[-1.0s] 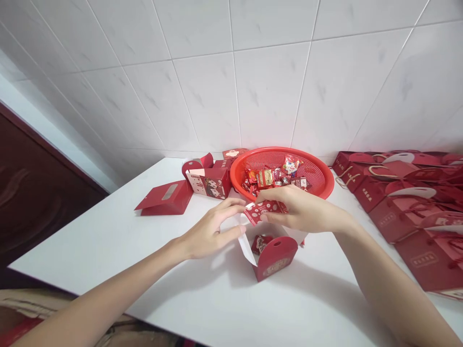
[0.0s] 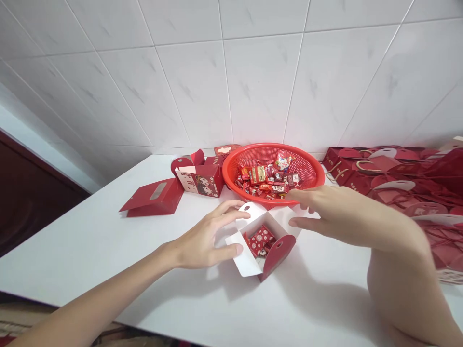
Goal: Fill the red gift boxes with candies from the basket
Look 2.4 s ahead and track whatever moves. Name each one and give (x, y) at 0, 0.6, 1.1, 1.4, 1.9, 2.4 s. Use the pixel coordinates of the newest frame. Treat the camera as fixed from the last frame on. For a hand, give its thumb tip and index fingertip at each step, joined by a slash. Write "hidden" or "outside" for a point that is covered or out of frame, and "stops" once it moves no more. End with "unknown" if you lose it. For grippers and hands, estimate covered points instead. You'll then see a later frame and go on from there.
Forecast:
red gift box with gold label: (263, 245) (271, 252) (274, 246) (276, 249) (274, 247) (280, 251)
left hand: (241, 246)/(252, 219) (251, 241)/(257, 215) (258, 247)/(268, 241) (258, 244)/(264, 239) (258, 244)/(262, 230) (259, 248)/(270, 224)
right hand: (290, 216)/(292, 212) (286, 294)/(267, 246) (310, 295)/(290, 287) (295, 273)/(278, 291) (289, 270)/(277, 291) (292, 234)/(299, 236)

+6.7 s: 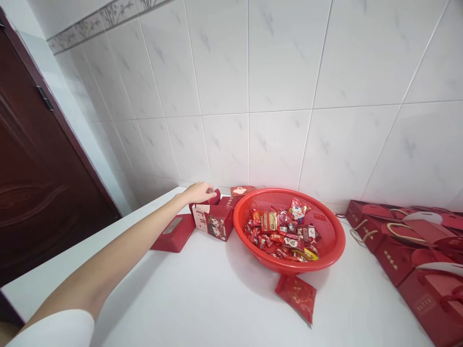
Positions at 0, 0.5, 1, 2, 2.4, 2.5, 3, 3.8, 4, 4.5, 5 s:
red gift box with cord handle: (208, 199) (206, 191) (221, 235) (237, 325) (250, 326) (250, 327) (244, 310) (238, 322) (240, 318) (241, 315) (234, 318)
left hand: (215, 196)/(214, 197) (201, 193)/(205, 192) (198, 250)/(201, 258) (227, 342)/outside outside outside (226, 292)/(232, 303) outside/(250, 301) (229, 340)/(256, 315) outside/(259, 337) outside/(261, 297)

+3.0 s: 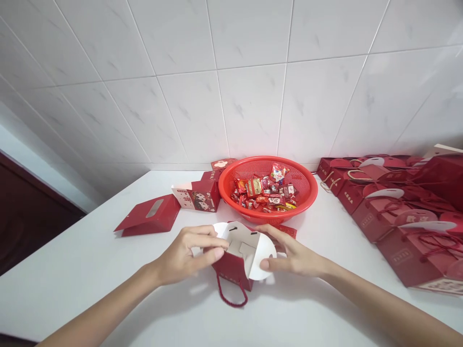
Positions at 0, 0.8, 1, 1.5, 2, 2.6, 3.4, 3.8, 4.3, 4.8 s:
red gift box with cord handle: (240, 255) (236, 266) (237, 264) (238, 261) (234, 265) (232, 277) (237, 274) (240, 259) (232, 253) (232, 253)
left hand: (222, 247)/(230, 254) (228, 299)/(244, 249) (231, 279)/(251, 256) (234, 303)/(255, 270) (232, 304)/(254, 243) (236, 319)/(250, 250) (229, 316)/(245, 235) (244, 293)/(251, 229) (219, 219)/(228, 210) (220, 215)/(228, 212)
right hand: (262, 266)/(249, 233) (261, 274)/(248, 240) (261, 272)/(248, 241) (261, 266)/(251, 239) (259, 277)/(245, 241) (256, 287)/(244, 242) (258, 280)/(244, 237) (264, 242)/(258, 227) (282, 195)/(280, 198) unknown

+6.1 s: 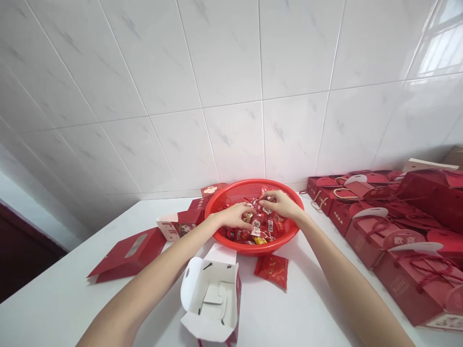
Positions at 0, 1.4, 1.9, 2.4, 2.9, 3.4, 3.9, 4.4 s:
small dark red and white wrapped candy: (262, 200) (270, 211) (268, 202) (272, 198) stops
left hand: (253, 231)/(257, 216) (256, 237)/(259, 224) (256, 218)/(260, 210) (253, 219)/(259, 207) (261, 223)/(266, 208) (260, 220)/(269, 209) (259, 217)/(264, 213) (253, 191)/(256, 199)
right hand: (260, 202)/(259, 204) (266, 208)/(264, 207) (272, 203)/(267, 200) (273, 199)/(270, 194) stops

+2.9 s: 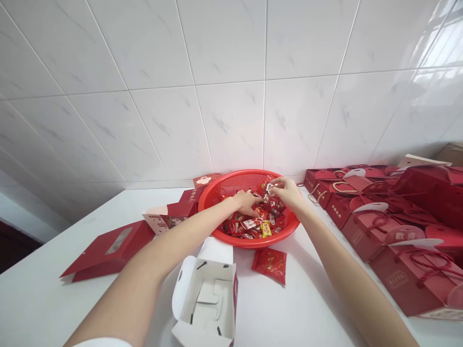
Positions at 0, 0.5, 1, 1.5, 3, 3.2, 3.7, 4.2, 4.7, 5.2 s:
small dark red and white wrapped candy: (271, 189) (271, 189) (270, 189) (272, 187) (278, 184) stops
left hand: (258, 216)/(263, 201) (256, 214)/(265, 202) (256, 210)/(261, 206) (250, 183)/(253, 191) (258, 188)/(255, 185) (258, 186)/(255, 181) (255, 187)/(260, 188) (270, 219)/(277, 208) (268, 228)/(266, 220) (258, 222)/(262, 214)
right hand: (273, 191)/(270, 186) (272, 192)/(269, 187) (272, 191)/(269, 185) (271, 191)/(269, 186) (274, 182)/(273, 181) (272, 183)/(272, 181) (271, 184)/(272, 180) (280, 178)/(279, 179) stops

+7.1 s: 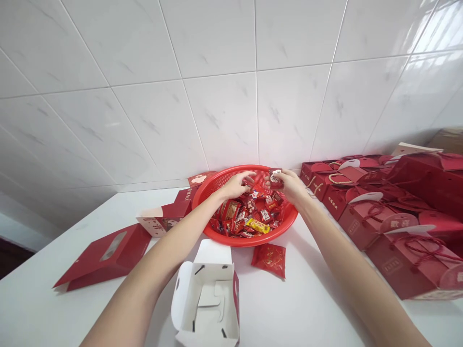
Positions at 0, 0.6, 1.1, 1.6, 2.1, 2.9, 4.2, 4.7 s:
left hand: (248, 190)/(257, 176) (239, 193)/(242, 188) (244, 210)/(240, 192) (242, 208)/(246, 199) (246, 201)/(249, 192) (239, 192)/(246, 188) (240, 211)/(243, 207) (251, 188)/(251, 179)

